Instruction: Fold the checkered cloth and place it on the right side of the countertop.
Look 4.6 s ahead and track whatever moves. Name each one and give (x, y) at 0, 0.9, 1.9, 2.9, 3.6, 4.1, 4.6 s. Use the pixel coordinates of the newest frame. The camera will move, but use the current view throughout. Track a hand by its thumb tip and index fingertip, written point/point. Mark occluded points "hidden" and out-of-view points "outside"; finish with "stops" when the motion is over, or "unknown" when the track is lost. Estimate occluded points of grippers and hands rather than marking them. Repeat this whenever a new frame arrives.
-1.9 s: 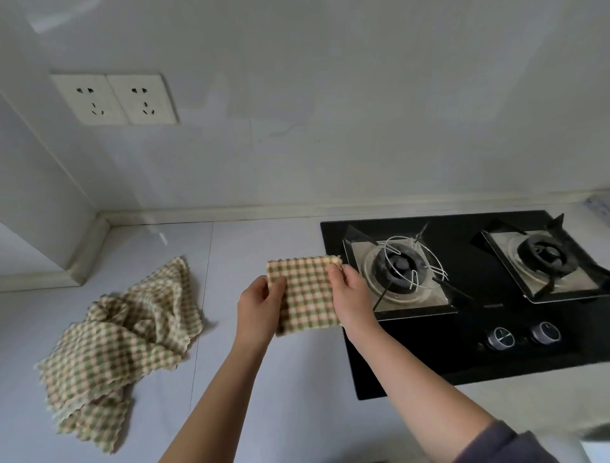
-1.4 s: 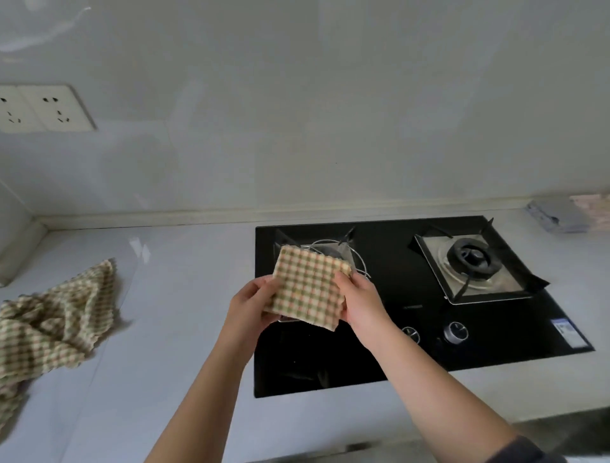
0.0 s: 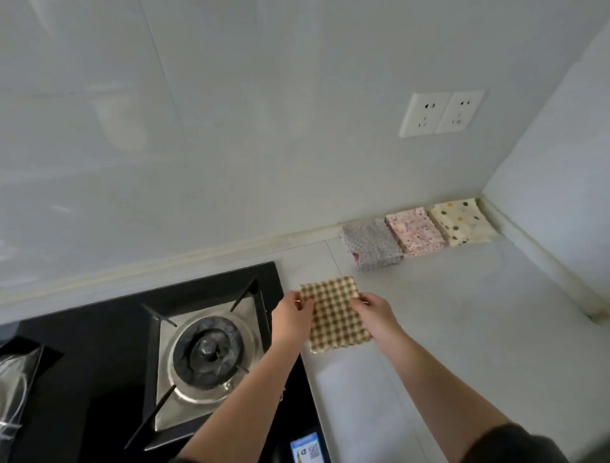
green and beige checkered cloth: (334, 313) (306, 262) (318, 246) (318, 246) hidden hidden hidden
left hand: (309, 297)/(304, 294) (315, 270)/(301, 250) outside outside outside outside outside
right hand: (349, 302)/(346, 303) (324, 264)/(317, 245) outside outside outside outside outside

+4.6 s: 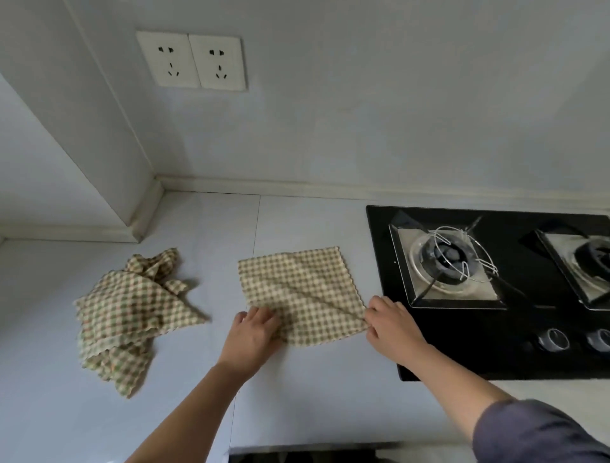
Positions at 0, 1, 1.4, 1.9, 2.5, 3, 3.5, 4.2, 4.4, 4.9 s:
green and beige checkered cloth: (303, 296) (298, 307) (299, 310) (298, 310) (302, 308) (321, 297) (321, 300) (323, 301) (324, 300) (323, 317)
left hand: (276, 351)/(273, 338) (251, 312)/(247, 322) (247, 289)/(246, 305) (271, 301)/(266, 281) (269, 315)/(259, 312) (279, 309)/(290, 321) (294, 321)/(297, 315) (304, 282)/(297, 292) (299, 281)/(296, 283) (311, 297)/(305, 292)
right hand: (375, 340)/(374, 334) (352, 286)/(350, 290) (350, 282)/(349, 286) (323, 298)/(327, 279) (332, 314)/(320, 283) (302, 330)/(299, 307) (317, 318)/(311, 321) (347, 293)/(342, 303) (349, 290)/(346, 301) (341, 309)/(343, 312)

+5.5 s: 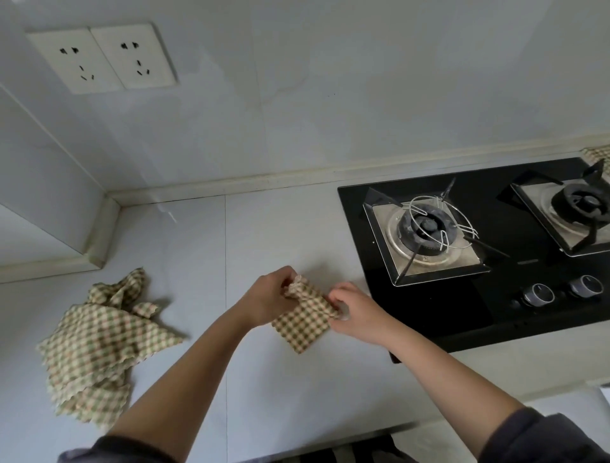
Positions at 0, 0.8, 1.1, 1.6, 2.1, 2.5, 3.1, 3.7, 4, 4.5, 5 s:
green and beige checkered cloth: (305, 314) (265, 305) (266, 305) (277, 292) (284, 288) (292, 285) (295, 294) (298, 268) (300, 269) (301, 275) (370, 270)
left hand: (292, 302)/(297, 292) (251, 323)/(248, 300) (266, 302)/(257, 264) (260, 307)/(256, 293) (245, 292)/(242, 275) (257, 311)/(245, 306) (248, 323)/(236, 331) (262, 252)/(263, 250) (260, 264)/(265, 264) (256, 290)/(281, 285) (344, 287)/(356, 285)
right hand: (331, 324)/(325, 311) (295, 298)/(279, 264) (282, 288)/(254, 253) (288, 282)/(283, 277) (300, 279)/(305, 274) (286, 264)/(287, 259) (290, 248)/(294, 256) (289, 253)/(281, 265) (290, 243)/(282, 255) (287, 245)/(280, 259) (350, 236)/(341, 247)

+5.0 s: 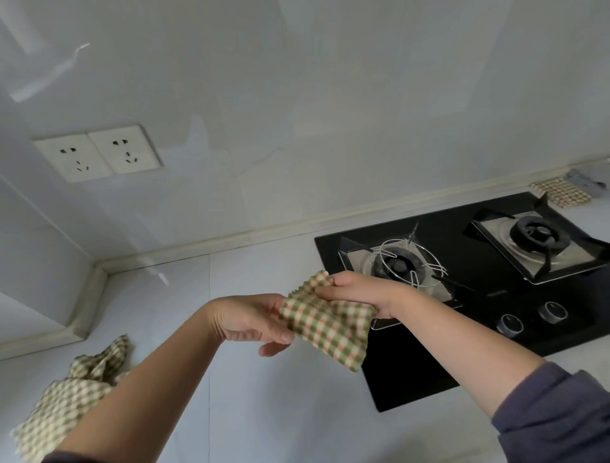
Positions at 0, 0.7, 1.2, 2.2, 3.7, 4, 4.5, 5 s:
green and beige checkered cloth: (329, 321) (540, 287) outside (556, 199) (579, 184) (576, 190) (576, 190) hidden
left hand: (300, 340)/(312, 338) (589, 267)/(553, 252) outside (571, 178)/(570, 186) outside/(600, 177) outside outside/(595, 313) (393, 352)/(385, 335)
right hand: (313, 289)/(306, 300) (599, 253)/(582, 258) outside (601, 174)/(607, 182) outside outside outside (419, 304)/(394, 286)

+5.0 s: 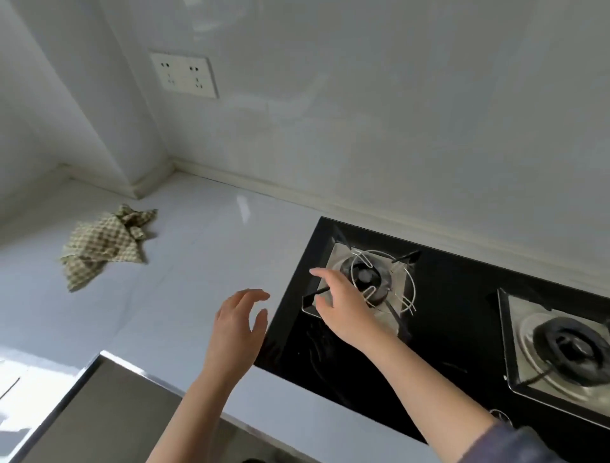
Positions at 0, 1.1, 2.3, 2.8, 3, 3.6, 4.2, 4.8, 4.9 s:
green and beige checkered cloth: (100, 242) (81, 224) (182, 242) (211, 277) (212, 277) (215, 269) (203, 286) (222, 282) (223, 282)
left hand: (261, 311)/(268, 297) (107, 238)/(102, 241) (157, 185)/(157, 195) (185, 234)/(192, 228) (175, 267)/(180, 269) (165, 294)/(169, 292) (162, 277)/(154, 279) (190, 248)/(189, 256) (190, 247)/(188, 254)
right hand: (317, 296)/(309, 270) (117, 251)/(135, 239) (239, 204)/(241, 225) (249, 252)/(263, 241) (235, 287)/(237, 280) (224, 341)/(223, 320) (233, 310)/(229, 313) (260, 275)/(259, 282) (261, 274)/(260, 281)

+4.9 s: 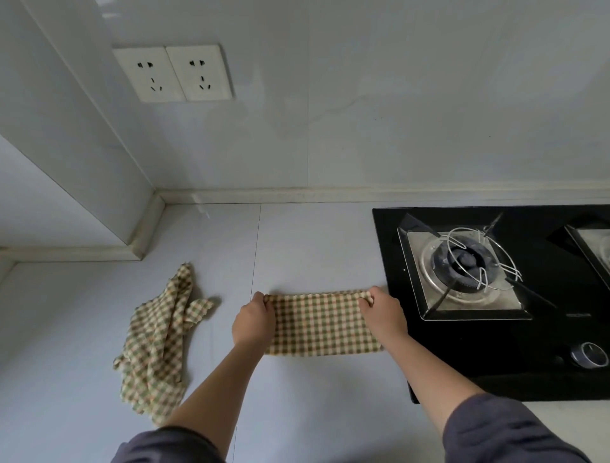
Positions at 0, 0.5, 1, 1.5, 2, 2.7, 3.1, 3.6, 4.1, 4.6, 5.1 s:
green and beige checkered cloth: (321, 324) (316, 326) (324, 319) (320, 333) (324, 319) (328, 311) (335, 318) (307, 324) (261, 328) (266, 316) (308, 323)
left hand: (262, 299)/(262, 308) (289, 333)/(288, 333) (302, 363)/(300, 363) (258, 360)/(268, 339) (295, 325)/(295, 327) (296, 297)/(295, 296) (335, 297)/(346, 282) (308, 320)/(321, 295) (248, 311)/(239, 318) (241, 309)/(233, 304) (288, 306)/(284, 306)
right hand: (362, 298)/(368, 307) (347, 324)/(341, 313) (361, 355)/(341, 317) (334, 360)/(316, 333) (341, 333)/(329, 319) (351, 312)/(348, 315) (356, 328)/(360, 324) (332, 335)/(329, 326) (293, 335)/(289, 332) (285, 316)/(285, 301) (322, 323)/(324, 316)

